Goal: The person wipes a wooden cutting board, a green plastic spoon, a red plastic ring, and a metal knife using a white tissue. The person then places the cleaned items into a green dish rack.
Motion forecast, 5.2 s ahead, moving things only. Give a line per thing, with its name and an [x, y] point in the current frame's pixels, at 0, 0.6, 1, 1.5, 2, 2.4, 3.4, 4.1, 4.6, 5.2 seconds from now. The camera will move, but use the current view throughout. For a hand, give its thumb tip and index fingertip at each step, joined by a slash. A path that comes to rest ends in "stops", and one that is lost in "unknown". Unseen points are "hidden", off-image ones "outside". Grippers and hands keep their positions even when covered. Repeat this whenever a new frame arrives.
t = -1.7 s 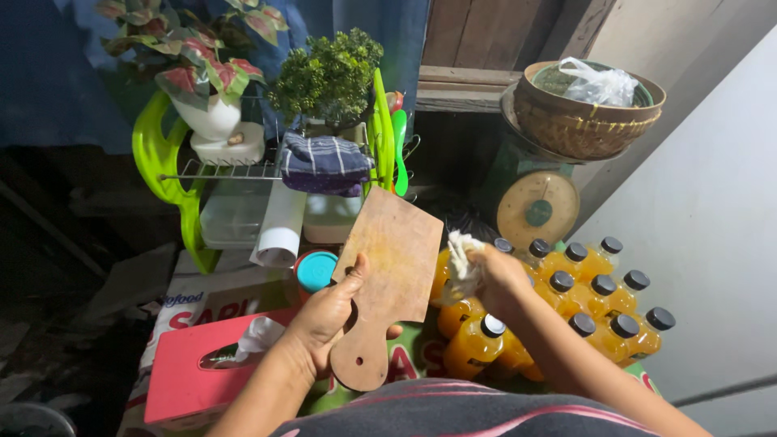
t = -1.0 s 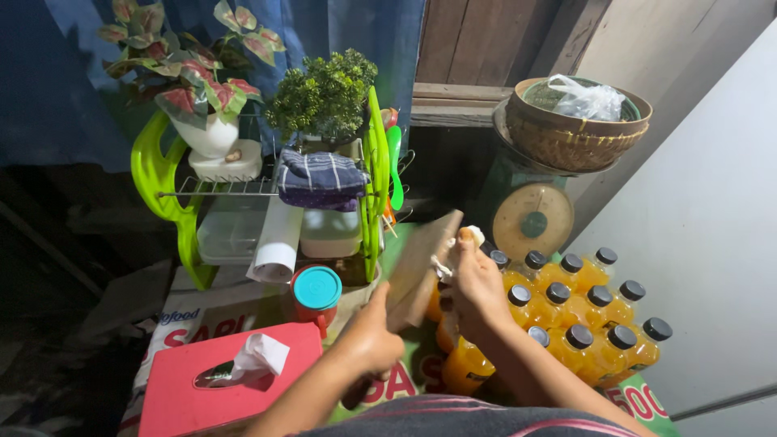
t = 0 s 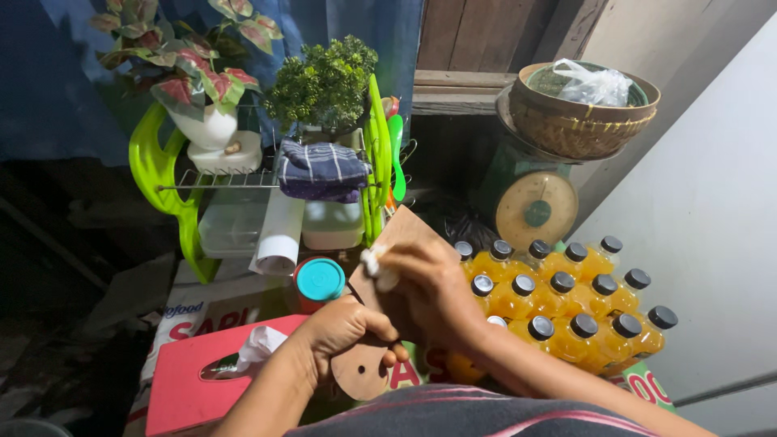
wooden cutting board: [386, 295] [389, 297] [376, 289] [375, 291] [383, 286] [390, 297] [398, 289] [402, 287] [399, 285] [383, 293]
shredded white tissue: [379, 268] [424, 242] [388, 305] [392, 299] [366, 328] [414, 269] [473, 248] [467, 250] [445, 209] [400, 248]
left hand: [390, 333]/[403, 330] [389, 332]/[398, 344] [368, 269]/[398, 308] [366, 274]/[398, 298] [364, 255]/[408, 287] [379, 277]/[409, 308] [399, 325]/[402, 326] [410, 315]/[360, 280] [390, 342]/[403, 327] [387, 330]/[397, 344]
right hand: [405, 283]/[386, 264] [434, 255]/[422, 239] [415, 321]/[391, 310] [414, 314]/[398, 299] [384, 340]/[367, 331] [432, 285]/[413, 264] [477, 237]/[471, 228] [451, 260]/[441, 281] [454, 214]/[439, 229] [424, 260]/[410, 226]

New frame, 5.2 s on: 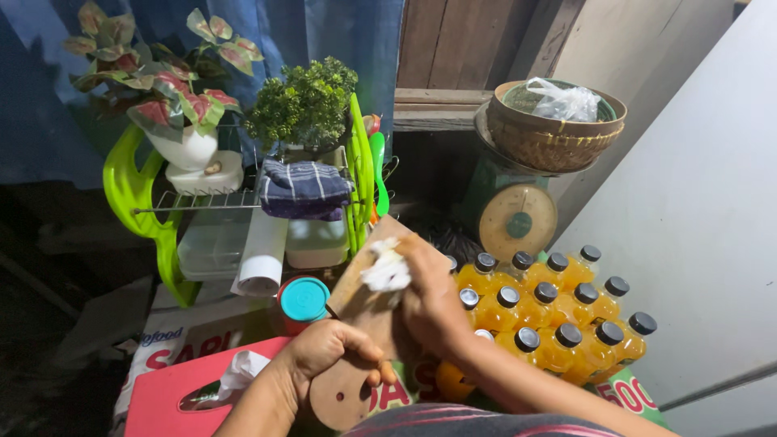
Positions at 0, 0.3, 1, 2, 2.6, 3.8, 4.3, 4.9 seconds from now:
wooden cutting board: [369, 313] [372, 315] [372, 317] [384, 310] [394, 382] [389, 397] stops
shredded white tissue: [386, 267] [408, 272] [414, 255] [423, 377] [425, 416] [428, 251] [428, 237] [464, 389]
green plastic spoon: [379, 172] [379, 172] [379, 172] [379, 172] [379, 172] [379, 172] [387, 188] [380, 311]
pink tissue box: [206, 407] [206, 407] [206, 407] [206, 407] [226, 405] [235, 395] [221, 414] [221, 414]
left hand: [374, 350]/[385, 364] [373, 350]/[386, 369] [374, 333]/[389, 351] [376, 312]/[404, 331] [322, 411]/[303, 376] [305, 419]/[310, 376] [377, 404]/[359, 393] [393, 319]/[396, 323]
right hand: [410, 278]/[395, 245] [428, 277]/[412, 249] [416, 275]/[409, 255] [395, 371]/[396, 371] [409, 430]/[412, 431] [398, 226]/[394, 238] [388, 214]/[380, 219] [412, 392]/[398, 389]

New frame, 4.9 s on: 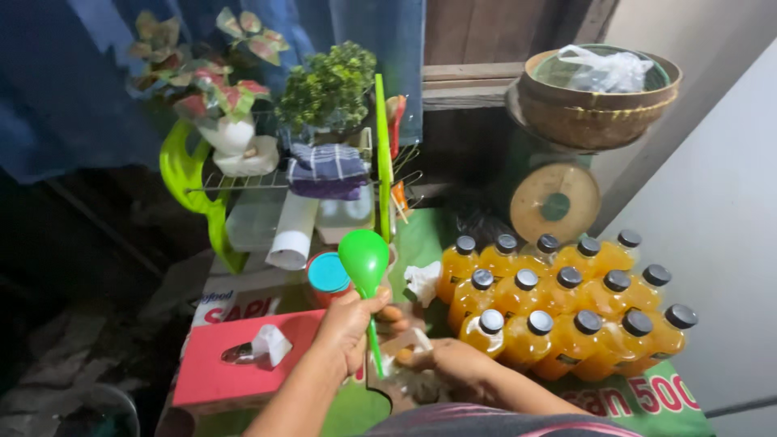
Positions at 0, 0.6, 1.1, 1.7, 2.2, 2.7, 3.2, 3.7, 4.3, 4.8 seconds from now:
shredded white tissue: [419, 352] [289, 297] [306, 278] [379, 322] [352, 366] stops
crumpled white tissue: [422, 282] [422, 282] [422, 282] [422, 282] [418, 276] [413, 280] [361, 331] [407, 319] [402, 334] [382, 278]
green plastic spoon: [367, 282] [343, 316] [350, 322] [314, 311] [306, 309] [343, 309] [361, 309] [347, 307] [342, 304] [358, 297]
left hand: [385, 290]/[391, 294] [356, 328]/[358, 333] [361, 344]/[362, 345] [332, 326]/[335, 332] [312, 331]/[326, 313] [347, 309]/[351, 316] [372, 313]/[376, 323] [357, 324]/[361, 319] [350, 318]/[354, 316] [359, 300]/[368, 303]
right hand: [405, 357]/[394, 354] [371, 286]/[363, 271] [376, 275]/[371, 268] [403, 294]/[397, 298] [398, 295]/[407, 296] [424, 269]/[429, 267] [361, 341]/[353, 330] [407, 298]/[409, 289] [409, 298]/[409, 298] [384, 267]/[382, 259]

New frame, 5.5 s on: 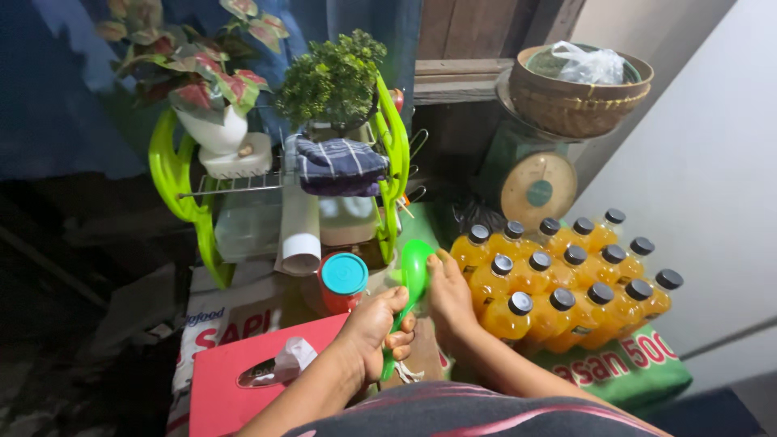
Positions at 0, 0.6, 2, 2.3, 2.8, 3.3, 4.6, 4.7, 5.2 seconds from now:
crumpled white tissue: [411, 273] [404, 277] [390, 282] [424, 274] [418, 289] [414, 247] [388, 281] [388, 282] [411, 283]
green plastic spoon: [412, 285] [407, 301] [395, 304] [390, 286] [392, 280] [388, 285] [346, 247] [337, 247] [315, 244]
left hand: [406, 291]/[411, 298] [380, 312]/[375, 303] [368, 304]/[367, 288] [372, 293]/[367, 288] [372, 297]/[370, 289] [376, 274]/[370, 277] [338, 249]/[337, 244] [336, 249]/[334, 243] [304, 246]/[302, 239]
right hand: [437, 258]/[429, 252] [415, 261]/[400, 247] [396, 292]/[390, 282] [414, 262]/[410, 267] [410, 276]/[407, 268] [410, 245]/[404, 243] [382, 287]/[385, 309] [385, 289]/[386, 311] [405, 291]/[411, 313]

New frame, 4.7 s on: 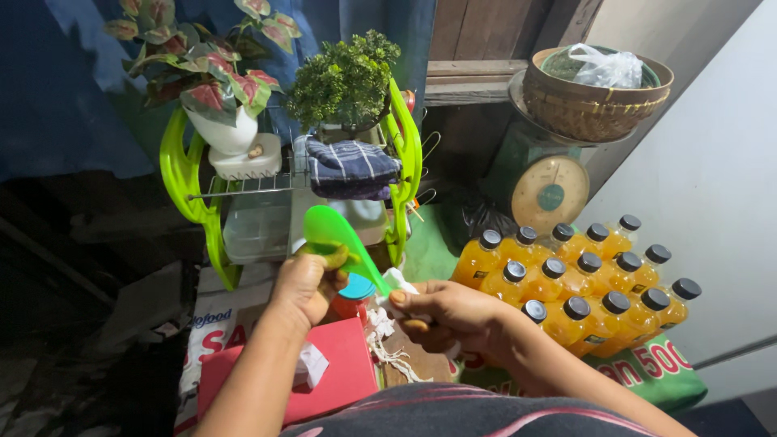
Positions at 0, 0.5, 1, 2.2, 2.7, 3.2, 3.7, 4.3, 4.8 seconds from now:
crumpled white tissue: [401, 286] [424, 287] [389, 276] [414, 300] [450, 223] [438, 143] [442, 149] [452, 123] [466, 290]
green plastic spoon: [347, 250] [324, 246] [360, 254] [295, 252] [345, 258] [349, 247] [379, 144] [399, 117] [401, 205]
small red plastic strainer: [408, 100] [408, 100] [408, 100] [408, 100] [408, 100] [408, 100] [406, 94] [424, 63] [381, 230]
left hand: [345, 251]/[343, 245] [312, 247]/[311, 240] [348, 266]/[348, 253] [282, 252]/[279, 247] [334, 256]/[329, 250] [338, 241]/[336, 237] [368, 133]/[363, 136] [374, 108]/[380, 116] [385, 199]/[390, 194]
right hand: [397, 293]/[398, 316] [418, 296]/[424, 318] [366, 279]/[380, 306] [399, 303]/[399, 317] [437, 231]/[432, 226] [409, 123]/[407, 126] [412, 140]/[416, 144] [443, 125]/[432, 116] [444, 254]/[425, 269]

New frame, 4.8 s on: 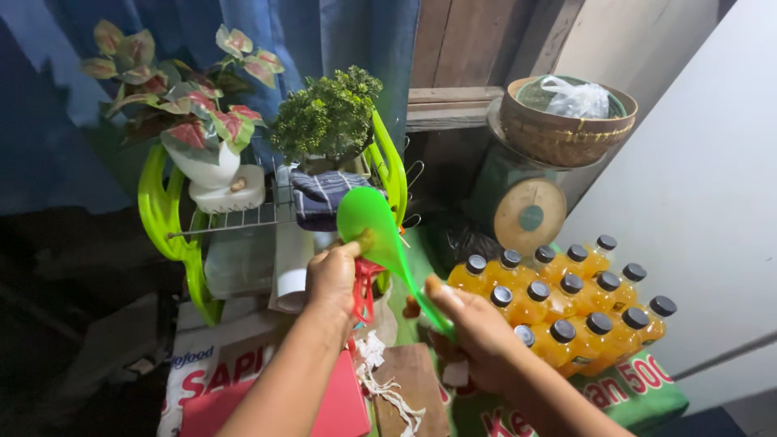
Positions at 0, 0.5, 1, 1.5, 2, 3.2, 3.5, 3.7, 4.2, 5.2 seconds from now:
crumpled white tissue: [453, 328] [470, 228] [417, 161] [437, 174] [462, 189] [476, 284] [451, 295] [438, 307] [455, 263] hidden
green plastic spoon: [385, 245] [482, 163] [420, 142] [417, 151] [445, 198] stops
small red plastic strainer: [365, 277] [388, 299] [426, 331] [450, 315] [454, 289] [488, 293] [470, 318] [453, 351] [431, 331] [436, 343]
left hand: [368, 237]/[374, 231] [369, 285]/[370, 269] [385, 325]/[373, 313] [399, 319]/[391, 306] [403, 284]/[401, 275] [440, 279]/[436, 256] [426, 269]/[420, 265] [426, 274]/[421, 288] [383, 263]/[399, 289] [403, 257]/[414, 275]
right hand: [429, 292]/[412, 307] [461, 179]/[447, 187] [408, 161]/[413, 170] [392, 168]/[406, 172] [447, 194]/[443, 189] [457, 247]/[436, 251] [446, 265]/[426, 277] [441, 292]/[417, 287] [458, 255]/[452, 240] [419, 321]/[408, 318]

